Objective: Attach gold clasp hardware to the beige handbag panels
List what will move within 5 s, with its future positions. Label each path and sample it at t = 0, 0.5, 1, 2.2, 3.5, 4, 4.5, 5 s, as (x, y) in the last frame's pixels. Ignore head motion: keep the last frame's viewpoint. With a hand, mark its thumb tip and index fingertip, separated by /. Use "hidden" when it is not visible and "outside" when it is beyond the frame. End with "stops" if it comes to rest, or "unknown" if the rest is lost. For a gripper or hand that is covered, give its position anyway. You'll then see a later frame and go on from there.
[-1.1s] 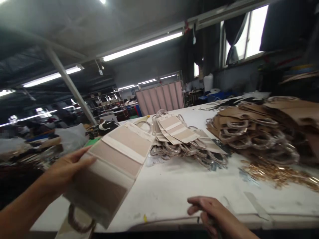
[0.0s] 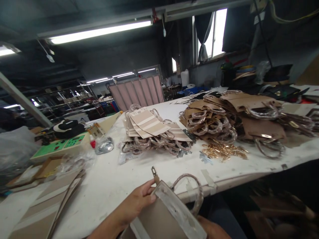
beige handbag panel with handles: (162, 219) (157, 234) (154, 230) (152, 215) (148, 230) (150, 234) (147, 233) (147, 229)
small rectangular metal backing plate: hidden hidden hidden hidden (191, 171) (168, 188) stops
left hand: (157, 197)/(162, 180) (162, 192)/(168, 178) (165, 198)/(166, 192) (164, 201)/(166, 188) (167, 205)/(165, 189) (166, 200)/(165, 187) (164, 191)/(167, 187) (164, 191)/(167, 187)

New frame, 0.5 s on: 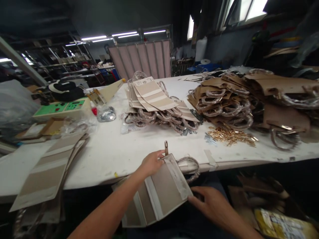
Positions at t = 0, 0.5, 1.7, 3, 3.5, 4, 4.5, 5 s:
beige handbag panel with handles: (155, 193) (152, 189) (151, 178) (147, 188) (149, 192) (146, 190) (146, 187) (145, 186)
small rectangular metal backing plate: hidden hidden hidden (194, 148) (169, 159) stops
left hand: (162, 162)/(168, 151) (164, 167)/(166, 163) (163, 169)/(166, 159) (166, 173)/(165, 160) (165, 168)/(165, 158) (164, 161)/(167, 158) stops
right hand: (188, 196)/(187, 195) (177, 167)/(172, 160) (173, 164)/(169, 155) (196, 148)/(196, 149) (170, 158)/(169, 160) (174, 153)/(172, 151) (186, 134)/(188, 132) (194, 135)/(192, 135)

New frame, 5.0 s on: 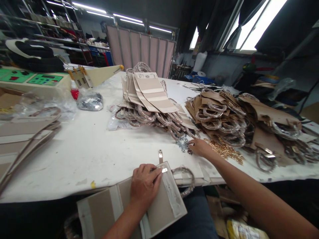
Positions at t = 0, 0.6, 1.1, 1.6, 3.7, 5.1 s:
beige handbag panel with handles: (134, 204) (134, 203) (133, 208) (136, 212) (139, 216) (139, 207)
tape-wrapped hand tool: hidden (205, 168) (215, 167) (214, 173) hidden (175, 167)
square metal backing plate: (190, 152) (190, 152) (190, 152) (190, 160) hidden (172, 187)
left hand: (160, 172)/(163, 169) (160, 172)/(163, 169) (160, 173)/(163, 170) (162, 176)/(164, 172) (167, 185)/(165, 177) (164, 174)/(165, 170)
right hand: (191, 145)/(188, 145) (193, 148)/(191, 148) (195, 151)/(194, 152) (192, 158)/(190, 156) unknown

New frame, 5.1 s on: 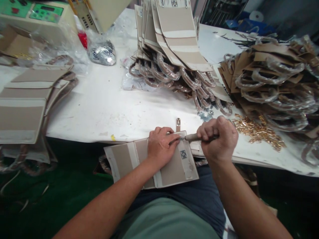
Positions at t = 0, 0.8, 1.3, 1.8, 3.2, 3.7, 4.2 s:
beige handbag panel with handles: (151, 163) (151, 161) (157, 168) (157, 170) (157, 168) (156, 164) (156, 162)
tape-wrapped hand tool: (198, 137) (185, 131) (182, 140) (179, 141) (190, 141) (205, 158) (205, 154)
left hand: (178, 140)/(180, 137) (179, 139)/(179, 136) (175, 137)/(170, 140) (176, 138)/(170, 139) (185, 172)/(184, 148) (178, 187)/(188, 161) (179, 187)/(188, 160)
right hand: (217, 117)/(216, 135) (194, 114)/(200, 132) (183, 120)/(191, 139) (185, 121)/(194, 140) (190, 123)/(195, 139) (212, 135)/(218, 150) (218, 134)/(221, 149)

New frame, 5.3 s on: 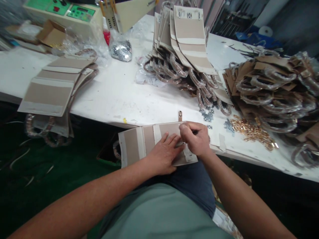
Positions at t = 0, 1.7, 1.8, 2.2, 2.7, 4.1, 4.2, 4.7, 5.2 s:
beige handbag panel with handles: (157, 145) hidden (195, 195) (202, 155) (188, 143) (176, 146) (176, 146) (176, 136) (177, 131)
tape-wrapped hand tool: (188, 136) hidden hidden hidden (225, 152) (219, 142) (221, 133) (183, 107) (177, 108)

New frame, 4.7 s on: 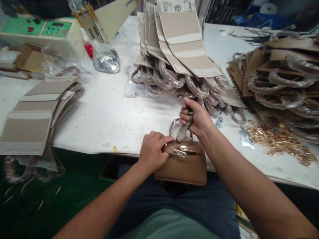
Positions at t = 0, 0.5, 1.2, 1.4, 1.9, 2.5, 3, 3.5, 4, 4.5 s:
tape-wrapped hand tool: (184, 129) (177, 129) (176, 129) (176, 130) (196, 153) (214, 150) (241, 161) (204, 151) (178, 135) (176, 135)
left hand: (170, 147)/(173, 140) (170, 144)/(173, 140) (169, 142)/(172, 140) (169, 141)/(172, 140) (170, 140)/(174, 139) (168, 146)/(171, 141) (173, 167)/(174, 158) (180, 176)/(182, 159) (181, 171)/(181, 158) (182, 168)/(181, 157)
right hand: (184, 96)/(186, 107) (170, 102)/(176, 113) (169, 103)/(175, 114) (171, 101)/(176, 112) (188, 153)/(186, 147) (207, 152)/(203, 147) (206, 143)/(203, 134) (190, 125)/(191, 126) (175, 107)/(177, 109) (169, 109)/(172, 111)

